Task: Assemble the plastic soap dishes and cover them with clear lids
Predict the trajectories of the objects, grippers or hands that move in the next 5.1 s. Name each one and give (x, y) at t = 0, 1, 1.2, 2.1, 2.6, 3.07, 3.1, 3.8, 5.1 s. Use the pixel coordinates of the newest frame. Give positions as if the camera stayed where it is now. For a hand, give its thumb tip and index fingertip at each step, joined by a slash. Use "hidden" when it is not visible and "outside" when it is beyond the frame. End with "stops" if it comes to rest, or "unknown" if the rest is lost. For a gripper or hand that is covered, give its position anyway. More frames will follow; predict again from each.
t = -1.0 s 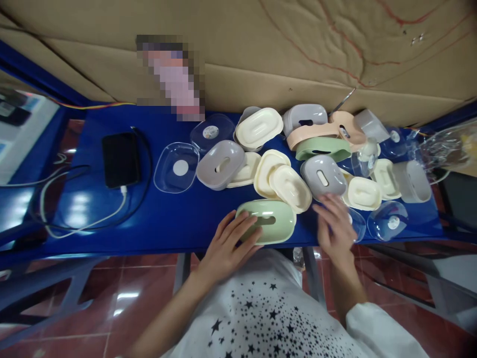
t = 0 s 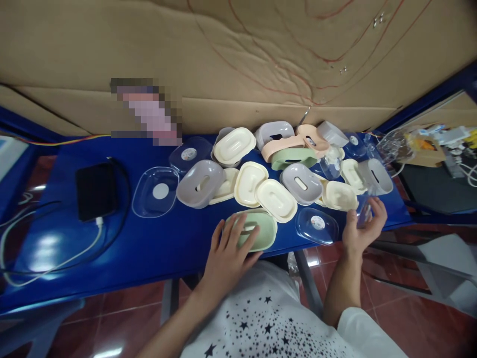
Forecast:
green soap dish: (252, 230) (243, 235) (235, 237) (235, 230) (238, 228) (227, 225) (226, 225) (217, 229) (199, 236)
cream soap dish tray: (258, 220) (254, 225) (246, 229) hidden hidden hidden hidden hidden hidden
clear plastic lid: (156, 192) (156, 192) (156, 192) (156, 192) (156, 192) (156, 192) (156, 192) (231, 229) (203, 234)
clear plastic lid: (365, 211) (331, 161) stops
clear plastic lid: (317, 225) (316, 222) (327, 200) (313, 136) stops
left hand: (258, 246)/(257, 228) (235, 249)/(243, 228) (233, 250)/(237, 227) (229, 248)/(229, 223) (223, 248)/(232, 235) (181, 226)/(170, 208) (178, 221)/(167, 204) (193, 235)/(196, 221) (201, 254)/(198, 240)
right hand: (347, 209)/(366, 195) (317, 243)/(315, 223) (329, 214)/(329, 195) (256, 244)/(249, 230) (261, 243)/(243, 245) (264, 234)/(236, 236) (264, 234)/(236, 233) (247, 246)/(232, 223) (232, 253)/(215, 234)

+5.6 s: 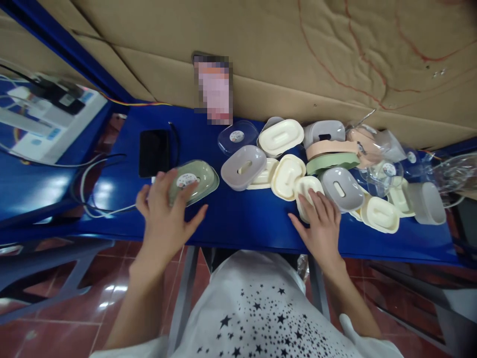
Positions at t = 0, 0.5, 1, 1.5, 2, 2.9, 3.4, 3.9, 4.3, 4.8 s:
clear plastic lid: (238, 137) (238, 137) (238, 137) (238, 137) (238, 137) (238, 137) (238, 137) (239, 136) (242, 143) (274, 189)
grey soap dish: (244, 167) (244, 167) (244, 167) (251, 178) (252, 220) (264, 209) stops
cream soap dish tray: (310, 197) (301, 230) (247, 222) (251, 221) hidden hidden hidden hidden hidden hidden
cream soap dish tray: (288, 176) (288, 176) (291, 195) (307, 191) stops
left hand: (206, 206)/(200, 188) (266, 248)/(271, 230) (232, 241)/(235, 230) (243, 204)/(254, 191) (239, 243)/(250, 233) (268, 173)/(271, 152) (271, 152)/(278, 128) (239, 156)/(234, 139) (236, 154)/(232, 147) (269, 214)/(272, 189)
right hand: (293, 215)/(296, 196) (307, 258)/(298, 254) (289, 223)/(284, 206) (292, 222)/(294, 204) (273, 234)/(263, 222) (337, 200)/(338, 183) (338, 204)/(346, 187) (335, 205)/(336, 193) (330, 206)/(335, 192) (281, 209)/(275, 188)

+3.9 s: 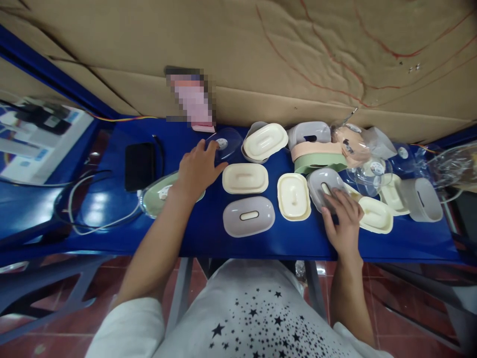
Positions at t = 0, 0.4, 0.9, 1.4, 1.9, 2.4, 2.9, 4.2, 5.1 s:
clear plastic lid: (223, 144) (223, 152) (256, 196) (246, 216) (247, 222) (249, 223) (249, 223) (189, 211) (189, 211)
grey soap dish: (249, 216) (249, 216) (249, 216) (247, 221) (249, 225) (250, 226) (250, 226) (191, 212) (191, 212)
grey soap dish: (327, 190) (327, 190) (327, 190) (327, 190) (327, 190) (327, 190) (327, 190) (329, 185) (252, 224)
cream soap dish tray: (245, 178) (245, 178) (245, 178) (245, 178) (245, 178) (245, 178) (245, 178) (257, 221) hidden
left hand: (224, 164)/(218, 147) (216, 163)/(214, 157) (254, 222)/(254, 196) (236, 241)/(241, 222) (238, 242)/(244, 226) (237, 241)/(249, 225) (238, 239)/(247, 234) (247, 238)/(257, 233) (238, 241)/(245, 230)
right hand: (323, 209)/(323, 196) (318, 210)/(321, 195) (267, 216)/(258, 195) (266, 235)/(252, 224) (270, 239)/(252, 239) (270, 242)/(253, 244) (275, 236)/(257, 235) (325, 206)/(324, 192) (276, 234)/(266, 220)

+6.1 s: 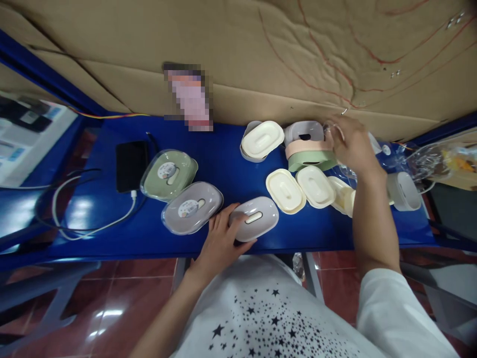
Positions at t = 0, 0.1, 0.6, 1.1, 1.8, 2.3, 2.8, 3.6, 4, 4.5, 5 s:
clear plastic lid: (342, 136) (342, 136) (348, 135) (252, 215) (233, 238) (214, 223) (225, 198) (220, 196) (166, 198) stops
grey soap dish: (253, 218) (254, 218) (252, 218) (252, 220) (234, 240) (217, 225) (228, 200) (223, 197) (170, 200) stops
cream soap dish tray: (285, 191) (285, 191) (285, 191) (285, 191) (285, 191) (285, 191) (285, 191) (284, 200) (274, 205) (257, 215) (264, 223)
left hand: (250, 235)/(249, 218) (251, 235)/(249, 217) (249, 238)/(246, 213) (249, 238)/(237, 207) (229, 255)/(219, 233) (217, 243)/(199, 224) (230, 216)/(211, 196) (223, 221)/(228, 209) (181, 220)/(172, 207) (244, 234)/(252, 225) (248, 240)/(255, 231)
right hand: (330, 134)/(326, 122) (337, 131)/(337, 121) (332, 143)/(343, 122) (259, 238)/(249, 220) (258, 244)/(246, 228) (251, 233)/(239, 216) (249, 220)/(238, 199) (296, 225)/(281, 219) (288, 225)/(277, 222) (292, 215)/(290, 201) (310, 192)/(317, 169)

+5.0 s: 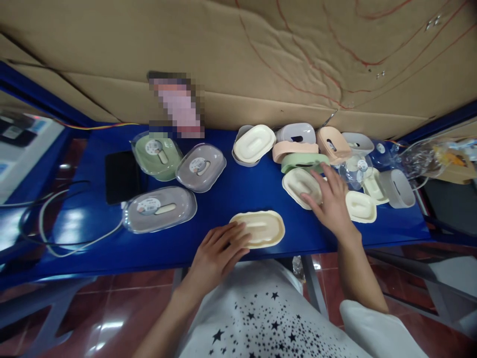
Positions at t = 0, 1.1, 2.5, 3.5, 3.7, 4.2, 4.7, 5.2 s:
clear plastic lid: (356, 170) (356, 170) (271, 208) (254, 222) (250, 225) (174, 247) (169, 249) (169, 249)
green soap dish: (306, 162) (255, 213) (255, 218) (252, 224) (249, 227) (177, 248) (171, 250) (171, 250)
peach soap dish: (295, 150) (295, 150) (295, 150) (295, 150) (295, 150) (295, 150) (295, 150) (289, 175)
cream soap dish tray: (257, 229) (245, 229) hidden hidden hidden hidden hidden hidden
cream soap dish tray: (303, 187) (303, 187) (303, 187) (303, 187) (303, 187) (303, 187) (273, 202) (255, 231)
left hand: (242, 245)/(250, 236) (238, 241)/(231, 211) (250, 237)/(242, 208) (248, 246)/(242, 215) (244, 247)/(239, 218) (169, 270)/(155, 241) (249, 249)/(259, 239) (252, 248)/(257, 243)
right hand: (304, 194)/(309, 170) (264, 234)/(254, 232) (266, 229)/(274, 201) (270, 239)/(250, 239) (266, 240)/(247, 241) (255, 236)/(249, 214) (284, 215)/(274, 205) (300, 169)/(295, 159)

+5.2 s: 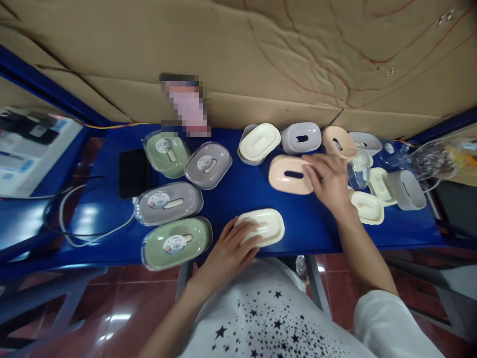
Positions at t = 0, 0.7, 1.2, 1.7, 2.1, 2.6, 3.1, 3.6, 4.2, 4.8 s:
peach soap dish: (293, 174) (270, 216) (259, 216) (269, 205) (265, 209) (260, 211) (261, 208) (265, 208) (266, 214) (264, 217)
cream soap dish tray: (259, 228) (273, 209) (291, 192) (270, 218) hidden hidden hidden hidden hidden hidden
grey soap dish: (301, 137) (301, 137) (301, 137) (301, 137) (301, 137) (301, 137) (311, 139) (307, 154) stops
clear plastic lid: hidden hidden hidden hidden hidden hidden (290, 144) (302, 158) (266, 212) (265, 216)
clear plastic lid: hidden hidden hidden hidden hidden hidden (285, 147) (276, 168) stops
left hand: (255, 245)/(261, 241) (271, 233)/(275, 229) (250, 236)/(256, 228) (261, 222)/(264, 215) (255, 225)/(260, 217) (252, 230)/(255, 221) (254, 226)/(255, 218) (260, 225)/(258, 218) (263, 232)/(256, 204) (260, 234)/(257, 214)
right hand: (304, 168)/(299, 158) (286, 232)/(276, 213) (294, 212)/(288, 198) (285, 222)/(276, 208) (283, 227)/(271, 213) (285, 156)/(275, 136) (288, 152)/(285, 153) (311, 174)/(319, 172) (285, 226)/(293, 200) (284, 231)/(278, 211)

